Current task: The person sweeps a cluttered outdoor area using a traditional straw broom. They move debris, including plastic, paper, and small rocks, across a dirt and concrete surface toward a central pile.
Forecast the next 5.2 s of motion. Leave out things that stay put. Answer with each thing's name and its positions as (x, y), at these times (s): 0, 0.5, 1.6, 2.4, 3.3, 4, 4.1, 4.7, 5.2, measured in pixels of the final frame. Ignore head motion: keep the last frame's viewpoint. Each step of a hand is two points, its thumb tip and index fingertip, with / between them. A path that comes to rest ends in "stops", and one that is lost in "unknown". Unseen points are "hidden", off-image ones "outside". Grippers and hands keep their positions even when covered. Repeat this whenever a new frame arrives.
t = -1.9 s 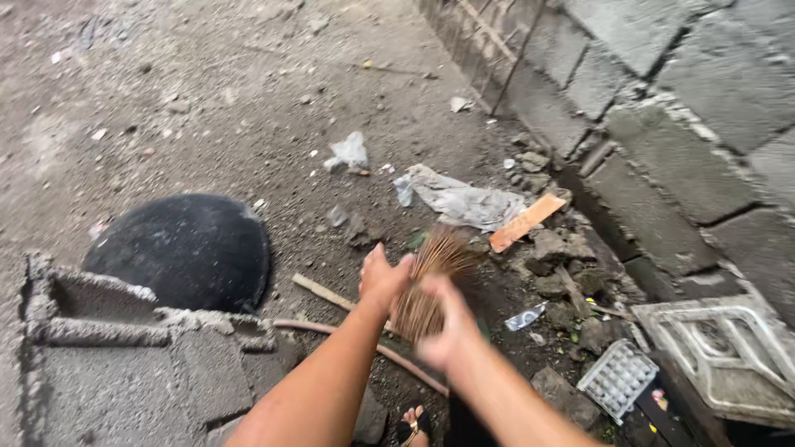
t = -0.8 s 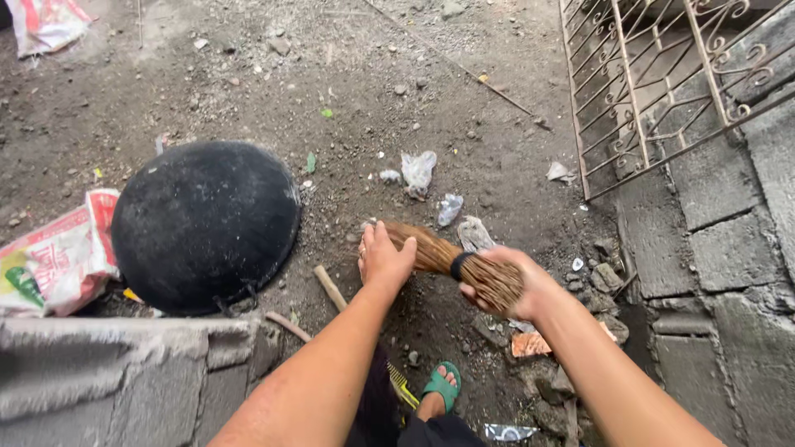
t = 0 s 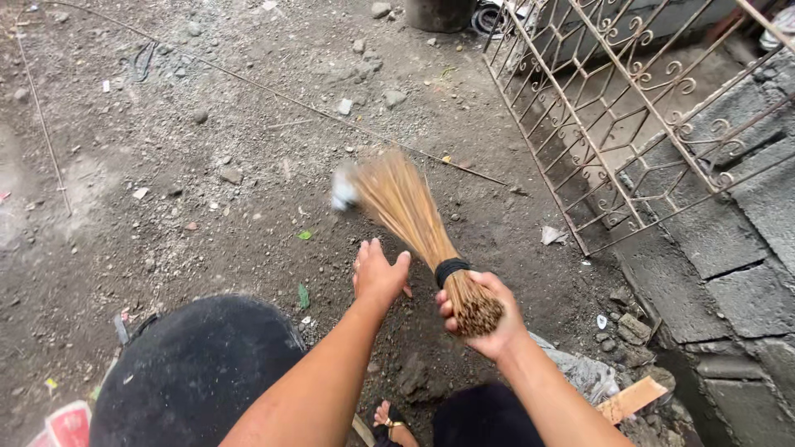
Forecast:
straw broom with black band: (429, 242) (392, 272) (347, 235) (320, 196) (294, 162) (351, 130) (351, 122) (355, 89) (458, 96)
crumpled whitish plastic scrap: (344, 189) (298, 125) stops
left hand: (405, 255)/(371, 238) (387, 238)/(362, 225) (330, 220)/(309, 215) (293, 191)/(274, 185) (291, 138)/(274, 132) (342, 117)/(328, 110) (343, 115)/(332, 108) (357, 91)/(349, 84) (442, 69)/(433, 60)
right hand: (469, 273)/(440, 279) (389, 264)/(375, 271) (383, 222)/(377, 250) (330, 183)/(331, 202) (309, 179)/(312, 183) (338, 122)/(336, 130) (354, 114)/(346, 121) (365, 94)/(357, 98) (452, 88)/(445, 90)

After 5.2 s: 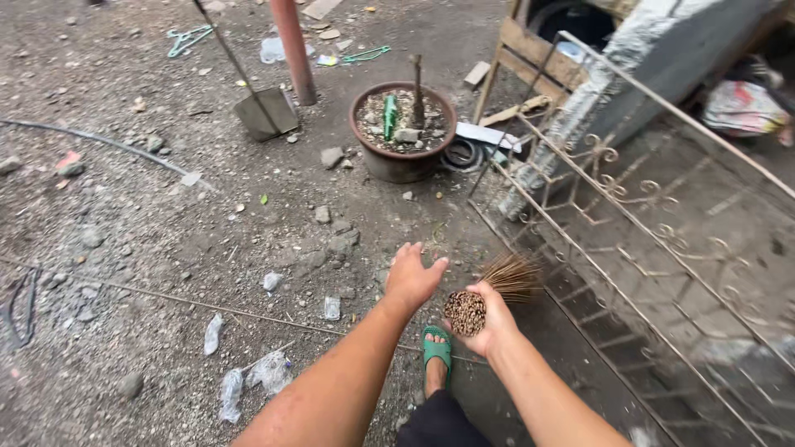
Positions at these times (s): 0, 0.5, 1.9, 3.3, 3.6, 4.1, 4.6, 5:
straw broom with black band: (487, 292) (472, 212) (398, 263) (400, 398) (347, 398) (235, 413) (144, 328) (208, 230)
crumpled whitish plastic scrap: (270, 370) (270, 370) (270, 370) (270, 370) (270, 370) (270, 370) (270, 370) (206, 226)
left hand: (444, 260)/(415, 242) (445, 195)/(414, 187) (370, 252)/(341, 258) (331, 341)/(297, 347) (325, 344)/(288, 348) (188, 387)/(149, 393) (157, 300)/(124, 307) (165, 235)/(141, 243)
right hand: (471, 282)/(463, 287) (474, 225)/(474, 228) (449, 248)/(441, 271) (390, 360)/(402, 371) outside (238, 379)/(239, 398) (168, 338)/(169, 361) (221, 234)/(222, 248)

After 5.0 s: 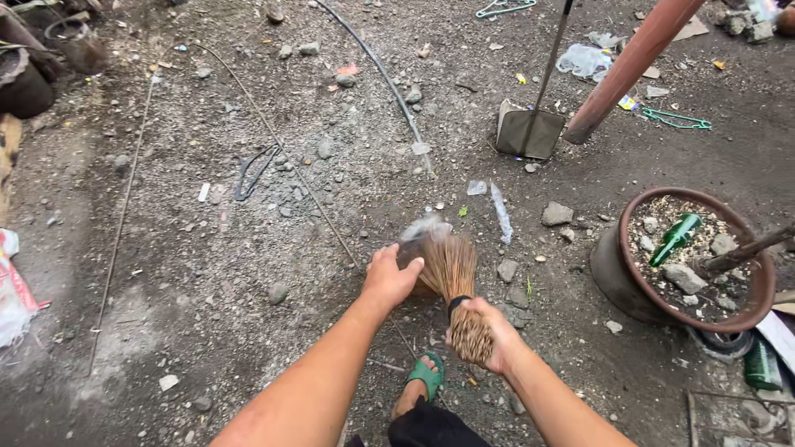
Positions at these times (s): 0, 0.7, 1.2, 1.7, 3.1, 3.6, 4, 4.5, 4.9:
straw broom with black band: (456, 288) (444, 283) (427, 202) (449, 164) (448, 138) (484, 144) (494, 119) (495, 135) (490, 101)
crumpled whitish plastic scrap: (426, 228) (486, 184) (486, 184) (486, 184) (486, 184) (486, 184) (486, 184) (501, 152) (388, 115)
left hand: (420, 264)/(394, 247) (448, 222)/(426, 207) (430, 188)/(417, 176) (426, 149)/(417, 140) (438, 132)/(427, 124) (464, 123)/(452, 114) (486, 127)/(478, 122) (489, 122)/(480, 117) (486, 101)/(481, 95)
right hand: (465, 303)/(455, 314) (458, 283)/(450, 295) (419, 228)/(405, 245) (431, 184)/(425, 191) (447, 158)/(444, 168) (501, 129)/(495, 142) (502, 153)/(495, 156) (491, 135)/(484, 141) (482, 117)/(467, 126)

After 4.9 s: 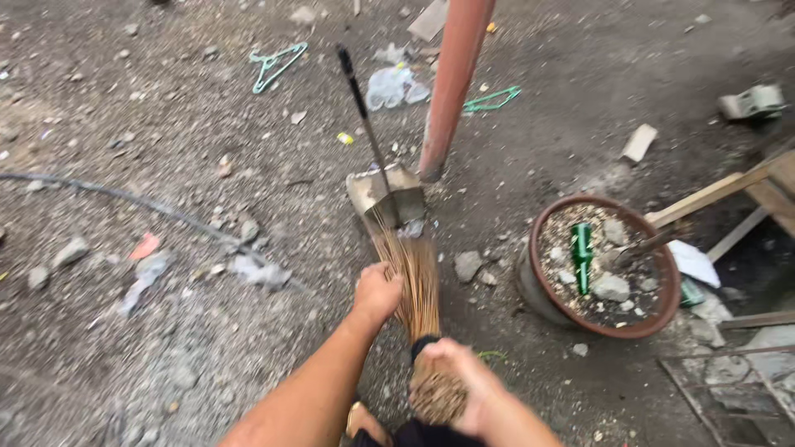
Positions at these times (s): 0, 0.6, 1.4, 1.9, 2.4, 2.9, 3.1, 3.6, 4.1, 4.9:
straw broom with black band: (420, 310) (479, 288) (527, 214) (582, 136) (593, 46) (617, 42) (564, 42) outside (523, 11) outside
green plastic hanger: (492, 101) (492, 101) (492, 101) (492, 101) (492, 101) (492, 101) (528, 72) outside stops
blue and yellow sachet: (462, 108) (462, 108) (462, 108) (462, 108) (462, 108) (462, 108) (496, 65) (427, 83) stops
oval cardboard piece: hidden hidden hidden (468, 58) (468, 58) (468, 58) (468, 58) (468, 58) (469, 52) outside
left hand: (400, 277)/(386, 263) (444, 249)/(411, 239) (522, 167)/(485, 168) (579, 114)/(551, 117) (599, 49)/(577, 57) (573, 24)/(550, 31) (566, 20)/(541, 28) (554, 8)/(536, 16) (516, 0)/(497, 9) outside
right hand: (430, 348)/(418, 364) (488, 298)/(479, 312) (538, 226)/(533, 234) (607, 154)/(588, 164) (622, 54)/(607, 58) (595, 47)/(597, 58) (572, 41)/(562, 51) outside/(574, 8) (527, 12)/(526, 21) outside

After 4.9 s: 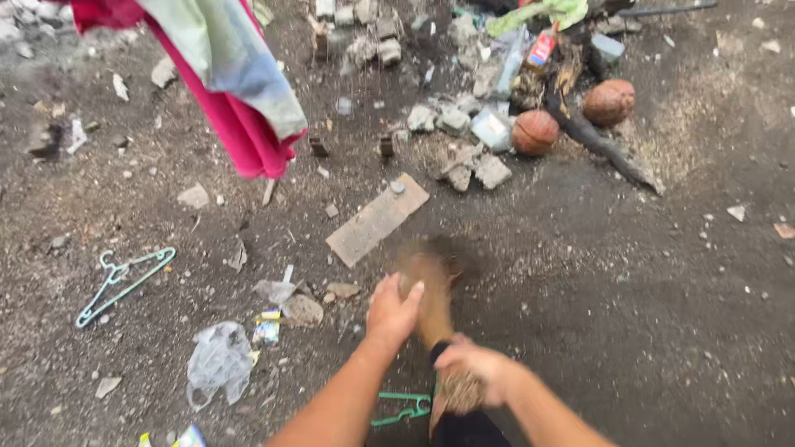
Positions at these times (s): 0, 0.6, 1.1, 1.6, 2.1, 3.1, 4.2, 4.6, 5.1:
straw broom with black band: (435, 325) (430, 293) (342, 370) (288, 380) (265, 379) (116, 382) (241, 363) (161, 354) (237, 275)
translucent plastic bag: (220, 361) (220, 361) (220, 361) (220, 361) (220, 361) (107, 357) (37, 360) stops
left hand: (419, 284)/(393, 272) (373, 283)/(347, 278) (295, 331)/(271, 320) (282, 342)/(264, 327) (294, 349)/(252, 330) (150, 366)/(100, 349) (172, 348)/(139, 316) (134, 320)/(101, 299) (167, 282)/(143, 266)
right hand: (441, 354)/(439, 345) (458, 341)/(451, 312) (334, 391)/(335, 405) (296, 432)/(300, 404) (299, 401)/(289, 420) (145, 431)/(150, 403) (239, 373)/(234, 381) (157, 369)/(157, 381) (232, 305)/(244, 296)

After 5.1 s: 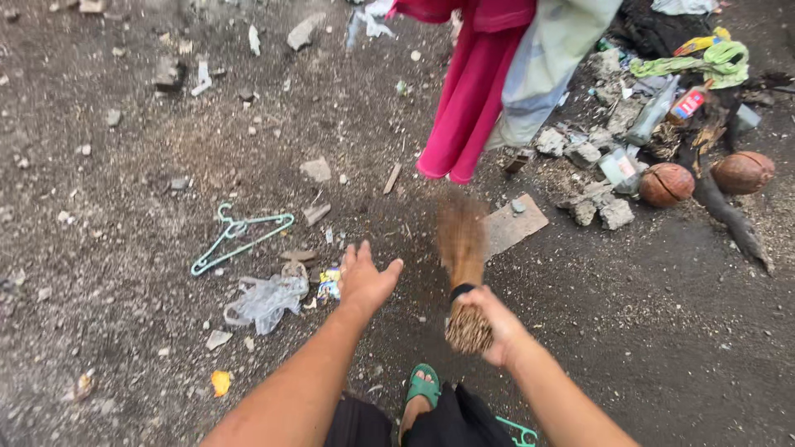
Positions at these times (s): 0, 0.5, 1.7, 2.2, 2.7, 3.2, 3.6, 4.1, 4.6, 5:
straw broom with black band: (466, 273) (309, 287) (314, 279) (260, 342) (233, 408) outside outside outside outside outside
translucent plastic bag: (266, 300) (266, 300) (266, 300) (266, 300) (147, 397) (1, 231) (1, 231) (1, 231) (1, 231) hidden
blue and yellow sachet: (311, 399) (311, 399) (311, 399) (311, 399) (264, 387) (214, 373) (172, 362) (227, 315) stops
crumpled orange-yellow scrap: (220, 382) (220, 382) (220, 382) (220, 382) outside outside outside (151, 300) stops
left hand: (396, 265)/(360, 243) (322, 254)/(286, 239) (284, 246)/(246, 258) (240, 369)/(200, 392) outside outside outside outside outside outside
right hand: (464, 303)/(466, 296) (327, 300)/(321, 302) (299, 284)/(289, 301) (318, 367)/(322, 387) (258, 411)/(271, 420) outside outside outside outside outside

